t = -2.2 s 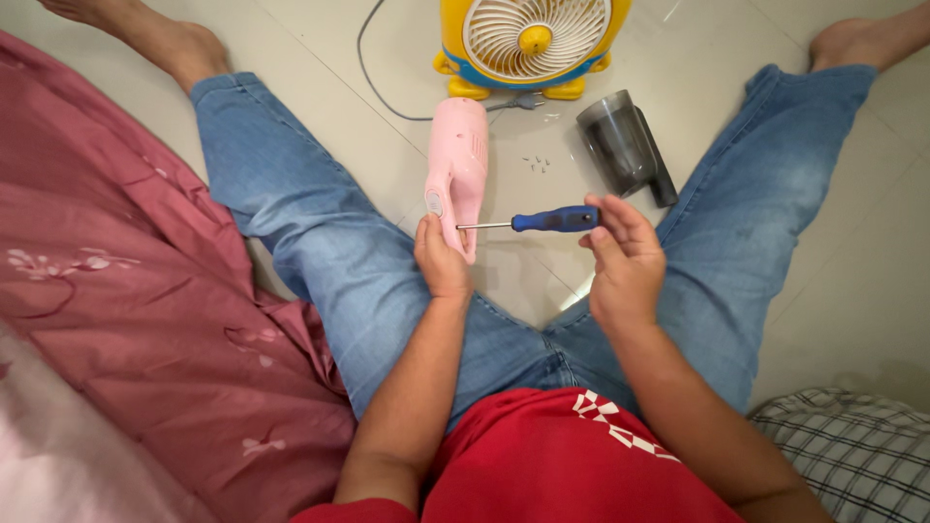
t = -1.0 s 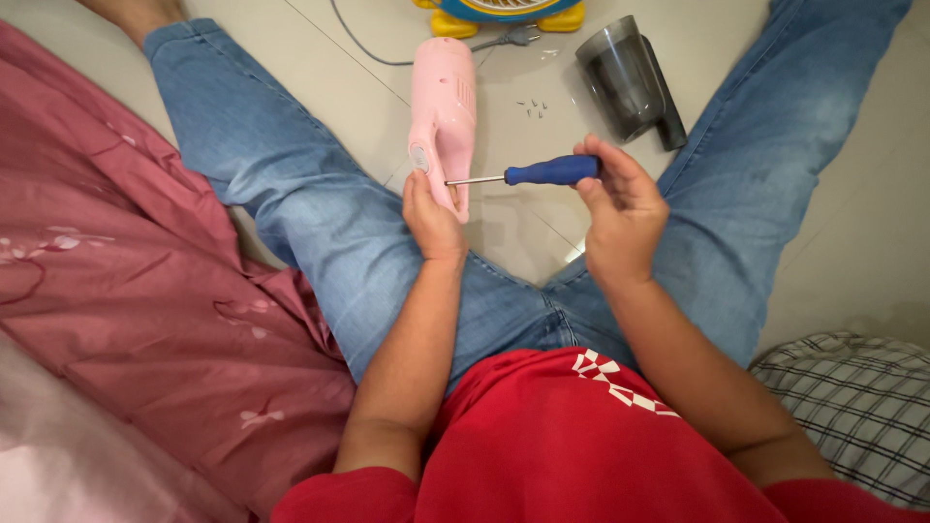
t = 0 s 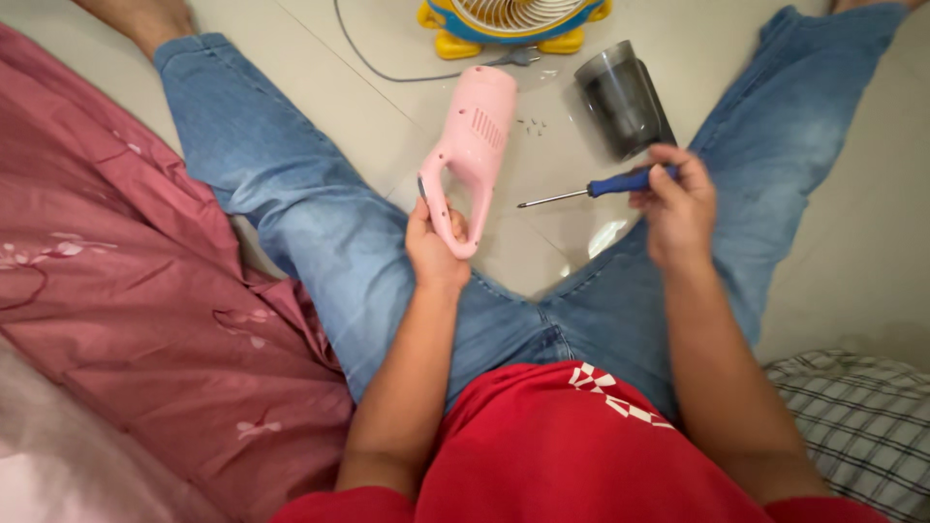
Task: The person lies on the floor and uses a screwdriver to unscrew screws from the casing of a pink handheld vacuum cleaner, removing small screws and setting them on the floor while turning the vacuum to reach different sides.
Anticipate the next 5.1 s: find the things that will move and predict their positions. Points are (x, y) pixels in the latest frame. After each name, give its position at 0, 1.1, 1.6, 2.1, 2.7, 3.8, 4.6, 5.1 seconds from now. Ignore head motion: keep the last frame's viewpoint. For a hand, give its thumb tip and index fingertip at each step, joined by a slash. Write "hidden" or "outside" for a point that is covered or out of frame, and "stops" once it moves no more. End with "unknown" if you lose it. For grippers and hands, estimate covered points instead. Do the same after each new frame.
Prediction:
pink handheld vacuum body: (471, 145) (449, 123) (472, 123) (481, 125) (488, 127) (491, 128) (452, 116) (453, 116)
blue-handled screwdriver: (609, 186) (548, 236) (546, 229) (543, 233) (549, 237) (545, 233) (578, 207) (581, 198)
left hand: (422, 199)/(446, 203) (412, 186)/(432, 192) (430, 189)/(449, 187) (437, 191)/(453, 185) (443, 190)/(459, 187) (448, 190)/(463, 187) (400, 183)/(425, 185) (402, 182)/(427, 185)
right hand: (656, 167)/(655, 148) (572, 246)/(569, 235) (570, 235)/(566, 226) (564, 227)/(555, 234) (549, 250)/(560, 224) (546, 242)/(550, 233) (578, 214)/(584, 203) (582, 208)/(593, 192)

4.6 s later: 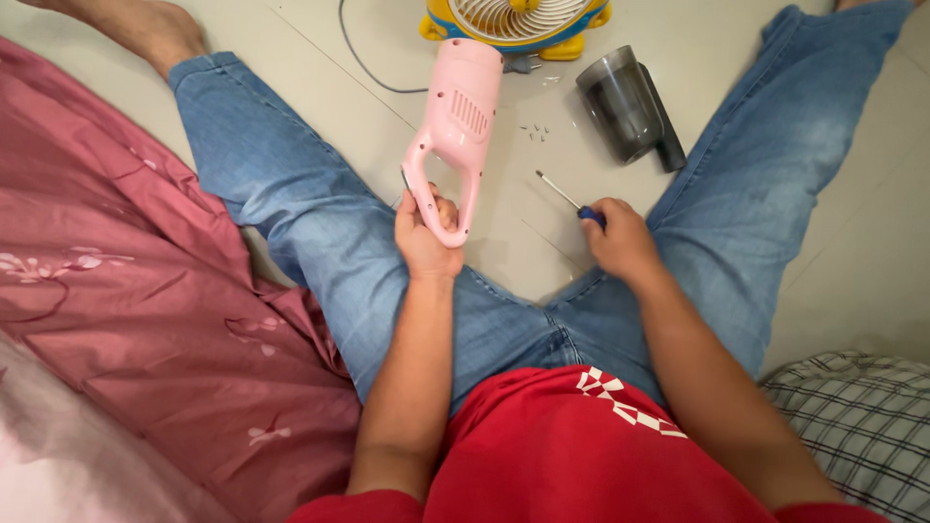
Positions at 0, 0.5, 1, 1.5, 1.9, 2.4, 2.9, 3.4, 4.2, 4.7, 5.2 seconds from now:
pink handheld vacuum body: (456, 125) (458, 125) (452, 129) (501, 120) (437, 137) (450, 138) (451, 141) (455, 140) (448, 143) (452, 142) (479, 149)
blue-handled screwdriver: (584, 212) (588, 202) (594, 205) (594, 205) (594, 205) (594, 205) (594, 205) (594, 205) (594, 205) (594, 205) (615, 177)
small metal screw: hidden hidden hidden hidden hidden (574, 220) (547, 229) (550, 227) hidden hidden hidden
left hand: (406, 192)/(431, 194) (409, 191)/(433, 194) (424, 203)/(448, 202) (517, 217)/(497, 198) (408, 204)/(422, 199) (414, 199)/(432, 195) (411, 196)/(431, 191) (414, 195)/(436, 188) stops
right hand: (585, 218)/(590, 208) (588, 213)/(599, 197) (541, 162)/(510, 156) (517, 183)/(510, 191) (560, 184)/(516, 187) (592, 204)/(561, 190) (552, 226)/(536, 215) (557, 219)/(549, 212) (527, 154)/(527, 151) (555, 197)/(568, 170) (612, 194)/(613, 182)

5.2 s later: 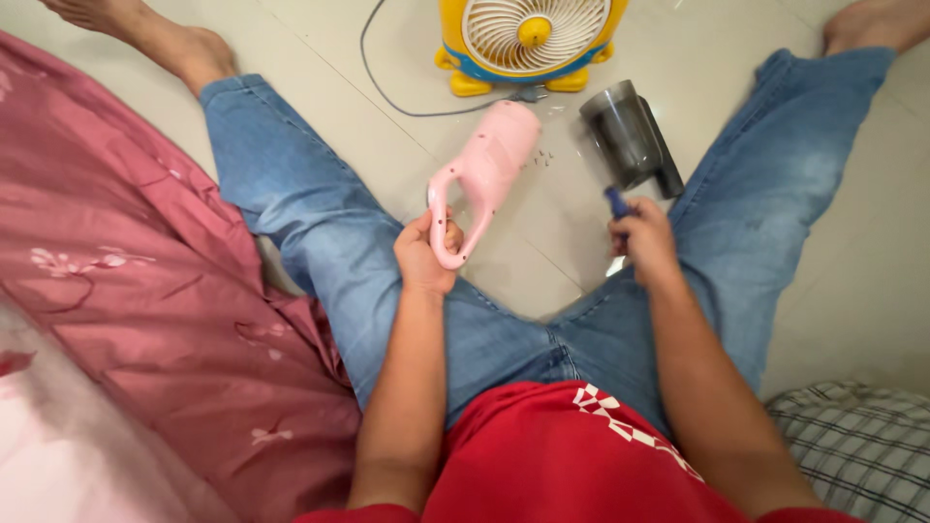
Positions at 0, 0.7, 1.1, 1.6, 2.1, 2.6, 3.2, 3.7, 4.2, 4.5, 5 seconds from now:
pink handheld vacuum body: (487, 171) (549, 233) (511, 231) (502, 232) (486, 244) (501, 259) (507, 263) (518, 272) (518, 273) (526, 279) (527, 280)
blue-handled screwdriver: (616, 202) (644, 189) (601, 224) (584, 229) (552, 250) (583, 229) (582, 224) (591, 237) (587, 228) (568, 206) (542, 188)
left hand: (426, 213)/(446, 213) (456, 225)/(494, 228) (404, 206)/(460, 200) (399, 206)/(443, 228) (408, 202)/(454, 186) (466, 215)/(491, 205) (499, 225)/(513, 212) (513, 232)/(529, 230) (508, 227)/(527, 221) (494, 214)/(525, 207) (485, 208)/(523, 203)
right hand: (613, 219)/(614, 208) (616, 208)/(604, 205) (575, 253)/(569, 236) (562, 262)/(559, 245) (544, 272)/(531, 272) (599, 244)/(602, 235) (591, 247)/(602, 219) (597, 243)/(625, 255) (591, 242)/(605, 226) (601, 210)/(634, 194) (567, 211)/(616, 185)

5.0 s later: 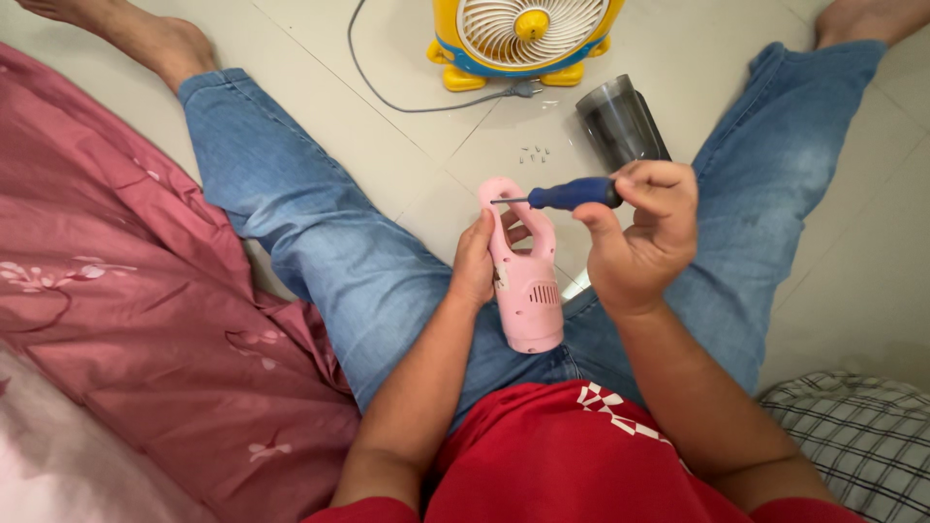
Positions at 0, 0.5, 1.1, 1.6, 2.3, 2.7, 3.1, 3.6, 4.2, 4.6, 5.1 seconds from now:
right hand: (571, 212)/(621, 185) (586, 215)/(600, 192) (598, 204)/(617, 186) (579, 213)/(617, 194) (576, 220)/(616, 186) (580, 203)/(624, 191) (607, 198)/(626, 171) (592, 193)/(612, 176) (588, 202)/(626, 179) (611, 201)/(631, 177) (604, 193)/(628, 175)

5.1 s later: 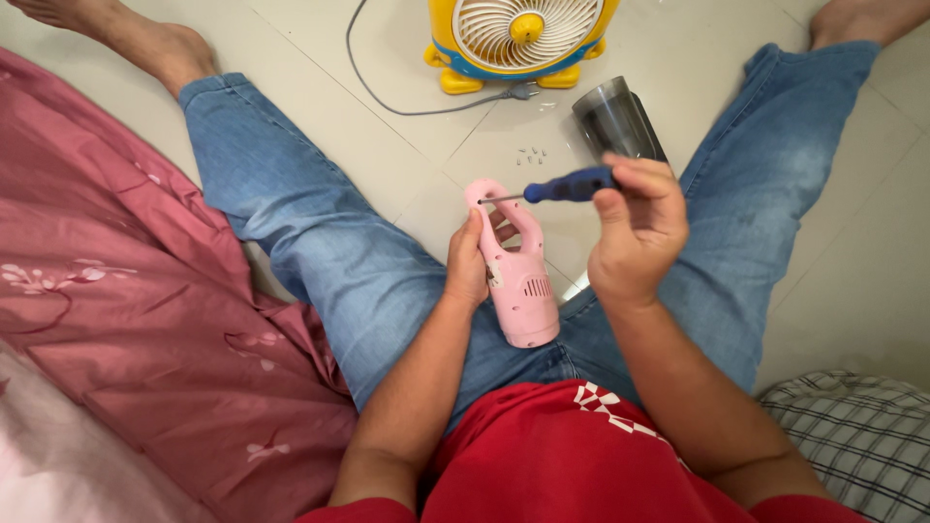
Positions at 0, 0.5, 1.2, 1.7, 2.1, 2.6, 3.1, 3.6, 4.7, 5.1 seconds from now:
blue-handled screwdriver: (552, 189) (552, 194) (555, 196) (556, 191) (555, 191) (555, 192) (559, 188) (553, 192) (554, 186) (629, 177)
right hand: (598, 194)/(621, 176) (579, 208)/(619, 184) (590, 208)/(628, 184) (602, 208)/(623, 181) (603, 199)/(629, 175) (593, 194)/(622, 177) (594, 201)/(634, 169) (599, 208)/(619, 178) (606, 191)/(624, 158) (703, 181)/(735, 150)

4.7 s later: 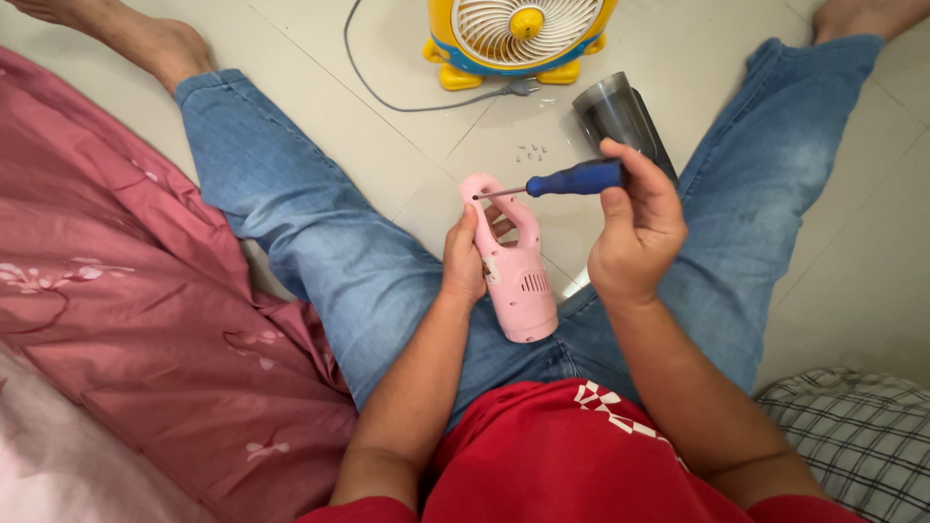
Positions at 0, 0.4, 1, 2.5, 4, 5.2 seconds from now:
pink handheld vacuum body: (514, 270) (518, 275) (509, 269) (506, 261) (502, 267) (488, 287)
blue-handled screwdriver: (555, 183) (631, 174) (601, 198) (568, 200) (584, 215) (598, 223)
left hand: (466, 204)/(501, 195) (469, 206)/(513, 194) (459, 205)/(498, 195) (467, 210)/(494, 197) (438, 201)/(466, 237) (579, 252)/(543, 248)
right hand: (608, 188)/(626, 155) (705, 178)/(738, 146) (678, 184)/(664, 180) (629, 213)/(655, 178) (628, 201)/(628, 194) (582, 211)/(554, 201)

